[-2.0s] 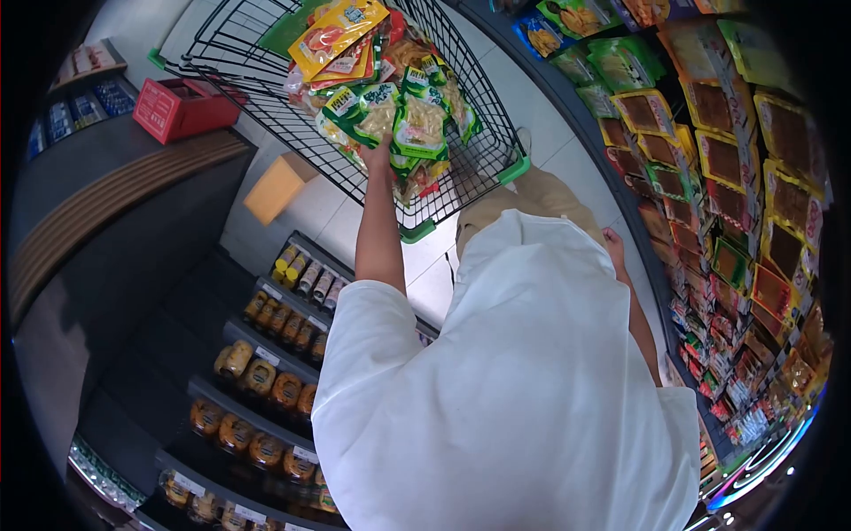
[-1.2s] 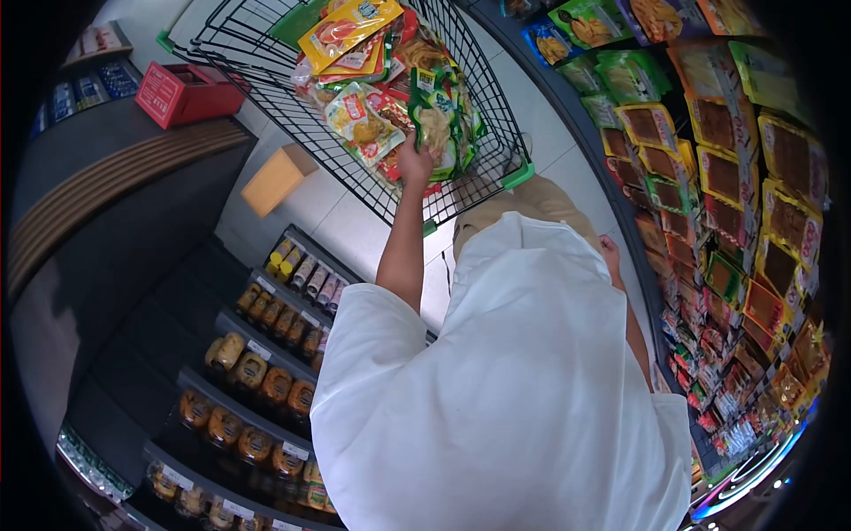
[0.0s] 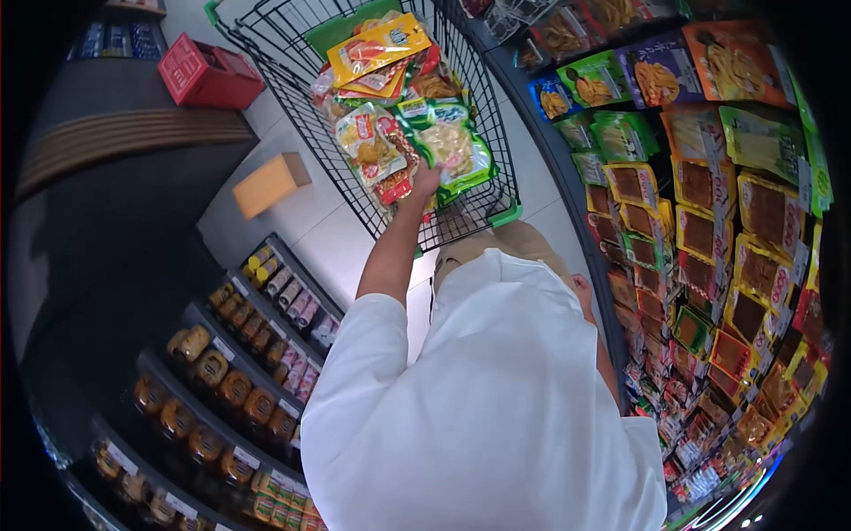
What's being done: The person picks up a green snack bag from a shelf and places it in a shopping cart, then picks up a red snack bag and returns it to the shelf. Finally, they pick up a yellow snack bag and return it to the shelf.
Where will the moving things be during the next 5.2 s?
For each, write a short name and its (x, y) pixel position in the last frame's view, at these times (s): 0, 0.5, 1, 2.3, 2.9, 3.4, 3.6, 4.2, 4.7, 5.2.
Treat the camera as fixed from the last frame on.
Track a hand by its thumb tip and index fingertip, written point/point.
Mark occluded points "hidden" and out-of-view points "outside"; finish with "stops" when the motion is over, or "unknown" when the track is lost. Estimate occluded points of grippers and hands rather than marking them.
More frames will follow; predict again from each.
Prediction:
red checkered snack bag: (396, 159) (396, 159) (396, 159) (403, 187) (403, 191) (352, 171) (428, 166) (564, 216) (600, 266) (629, 335)
green snack bag: (448, 146) (427, 122) (440, 129) stops
left hand: (441, 165)/(430, 152) (432, 146)/(418, 128) (434, 152)/(417, 139) (393, 199)/(397, 204) (397, 205)/(388, 203) (308, 239)/(317, 218) (360, 223)/(368, 197) (527, 219)/(526, 203) (572, 264)/(571, 252) (609, 334)/(606, 325)
right hand: (571, 278)/(566, 280) (570, 275)/(566, 279) (570, 277)/(565, 281) (571, 273)/(568, 277) (566, 264)/(563, 268) (501, 206)/(494, 199) (469, 210)/(459, 188) (554, 245)/(553, 229) (582, 286)/(579, 264) (611, 345)/(611, 330)

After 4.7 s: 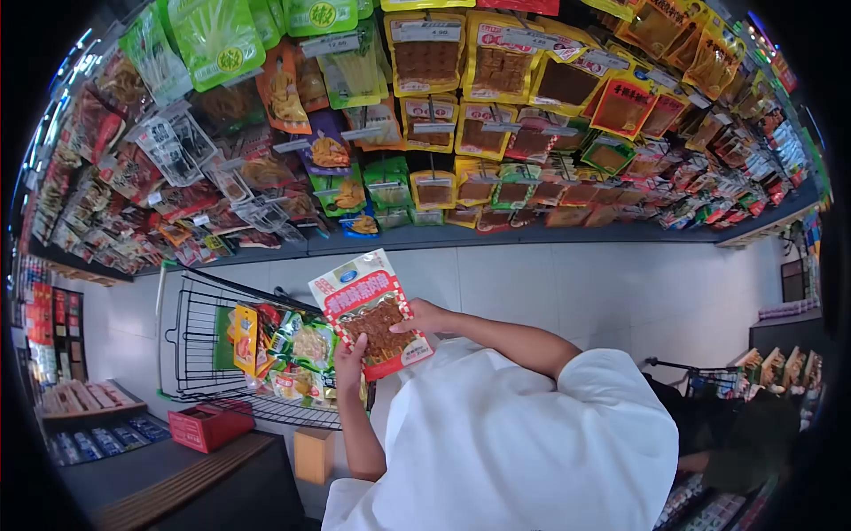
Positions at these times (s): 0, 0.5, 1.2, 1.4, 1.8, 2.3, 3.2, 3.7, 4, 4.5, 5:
red checkered snack bag: (371, 315) (472, 291) (540, 273) (542, 270) (551, 267) (558, 260) (577, 182) (570, 153) (565, 152) stops
left hand: (363, 336)/(363, 329) (471, 312)/(466, 310) (532, 297)/(525, 294) (537, 295)/(529, 292) (542, 291)/(537, 293) (545, 282)/(540, 284) (552, 163)/(540, 149) (571, 141)/(563, 121) stops
right hand: (393, 331)/(387, 321) (499, 306)/(489, 299) (554, 295)/(545, 286) (560, 290)/(549, 282) (568, 289)/(559, 280) (576, 281)/(569, 271) (584, 199)/(584, 195) (579, 177)/(577, 173) (573, 176)/(569, 171) stops

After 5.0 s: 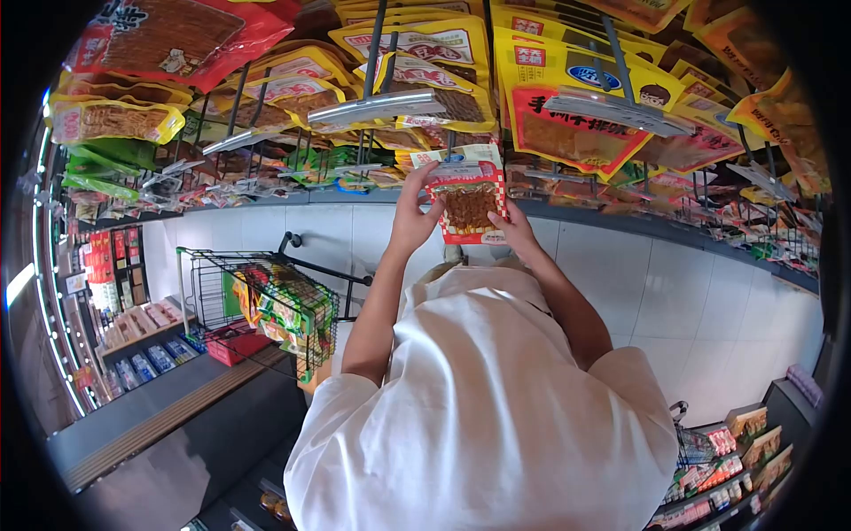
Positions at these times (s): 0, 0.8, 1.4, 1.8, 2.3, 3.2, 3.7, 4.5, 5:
wire shopping cart with green trim: (263, 308) (263, 308) (263, 308) (263, 308) (263, 308) (271, 324) (263, 319) stops
red checkered snack bag: (465, 196) (480, 151) (465, 145) (465, 145) hidden hidden hidden hidden hidden
gold seaweed snack bag: hidden hidden (312, 334) (312, 334) (312, 334) (295, 341) (239, 334) stops
green snack bag: hidden hidden hidden hidden hidden (330, 296) (330, 296) (336, 301) (347, 284)
left hand: (444, 199)/(437, 165) (403, 278)/(397, 263) (382, 319)/(389, 321) (349, 323)/(352, 318) (382, 386)/(387, 382) (278, 369)/(279, 372) (280, 370)/(283, 374) stops
right hand: (491, 213)/(491, 199) (504, 174)/(505, 168) (511, 278)/(511, 279) (478, 266)/(482, 266) (285, 311)/(287, 312) (292, 333)/(294, 333) (232, 320)/(234, 321) (292, 336)/(293, 334) (301, 312)/(302, 312)

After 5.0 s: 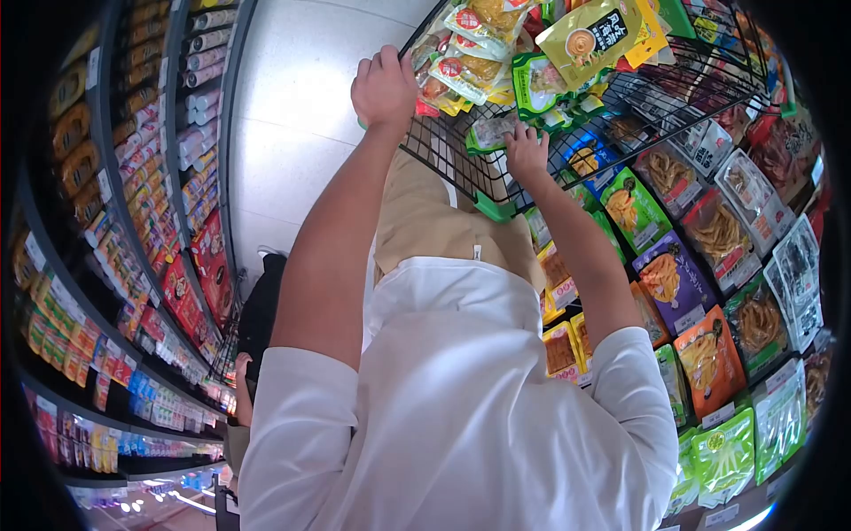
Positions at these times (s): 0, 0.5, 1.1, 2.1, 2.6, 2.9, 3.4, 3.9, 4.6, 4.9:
wire shopping cart with green trim: (565, 80) (557, 80) (556, 72) (588, 62) (565, 8) outside stops
green snack bag: (492, 134) (494, 126) (488, 121) (516, 104) (574, 113) (565, 105) (557, 130) (564, 201) (592, 197) (554, 169)
left hand: (409, 55)/(393, 61) (407, 57)/(393, 63) (409, 64)/(395, 62) (406, 37)/(393, 41) (389, 31)/(383, 14) (511, 154)/(514, 138) (565, 228)/(566, 210) (633, 294)/(624, 278) (620, 298)/(612, 278) (583, 249)/(575, 235)
right hand: (514, 147)/(511, 137) (507, 130)/(508, 131) (471, 85)/(477, 87) (547, 130)/(546, 126) (638, 216)/(636, 203) (612, 209)/(611, 192) (610, 259)/(612, 239) (595, 327)/(599, 306) (628, 315)/(628, 291) (607, 280)/(609, 256)

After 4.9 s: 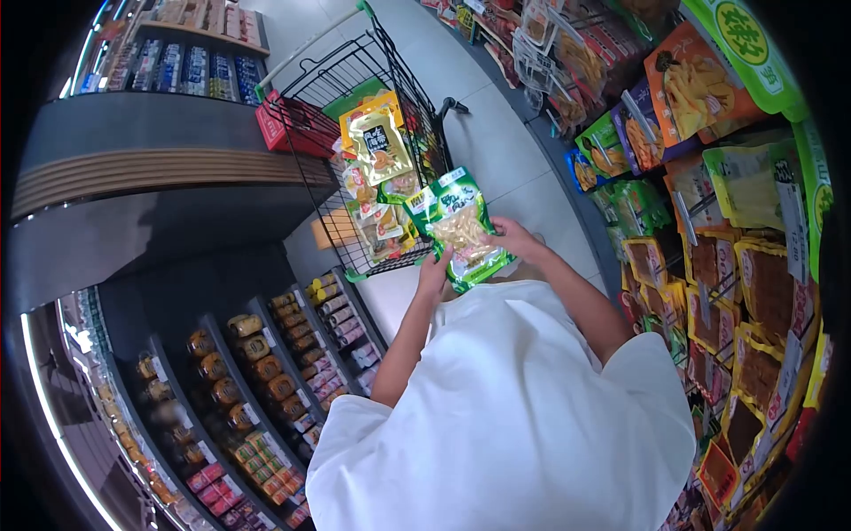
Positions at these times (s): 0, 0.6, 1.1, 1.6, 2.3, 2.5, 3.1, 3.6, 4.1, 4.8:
wire shopping cart with green trim: (362, 153) (362, 153) (362, 153) (378, 165) (374, 166) (375, 168) (369, 163) (373, 166) (376, 185) (396, 219)
green snack bag: (460, 230) (441, 226) (450, 230) (411, 230) (429, 224) stops
left hand: (449, 248)/(454, 246) (417, 245)/(422, 251) (412, 248)/(415, 246) (374, 247)/(375, 246) (384, 244)/(386, 244) (376, 246)/(378, 244) (425, 284)/(422, 279) (490, 381)/(495, 377) (522, 410)/(526, 403) (487, 411)/(490, 407)
right hand: (481, 238)/(476, 227) (443, 235)/(444, 231) (426, 233)/(434, 239) (430, 236)/(441, 238) (426, 235)/(437, 235) (430, 235)/(441, 233) (433, 251)/(446, 259) (438, 251)/(448, 259) (439, 263)/(454, 271) (472, 324)/(482, 326)

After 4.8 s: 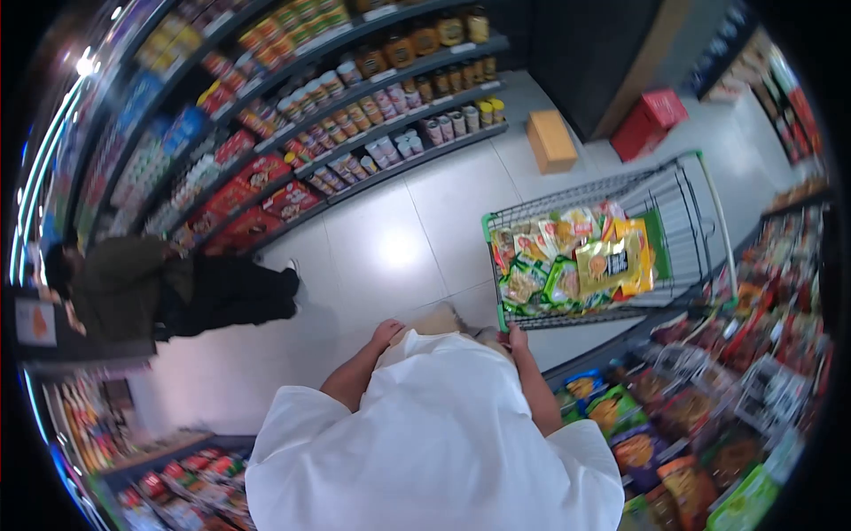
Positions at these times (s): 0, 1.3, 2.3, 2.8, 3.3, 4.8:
wire shopping cart with green trim: (598, 252) (585, 237) (594, 257) (622, 244) (638, 227) (390, 354)
left hand: (400, 325)/(402, 326) (338, 244)/(340, 249) (579, 99)/(576, 103) (687, 187)/(698, 195) (673, 190)/(686, 204) (507, 354)/(508, 356)
right hand: (509, 322)/(502, 328) (494, 225)/(503, 235) (568, 191)/(573, 203) (559, 202)/(566, 212) (550, 208)/(537, 210) (473, 286)/(467, 286)

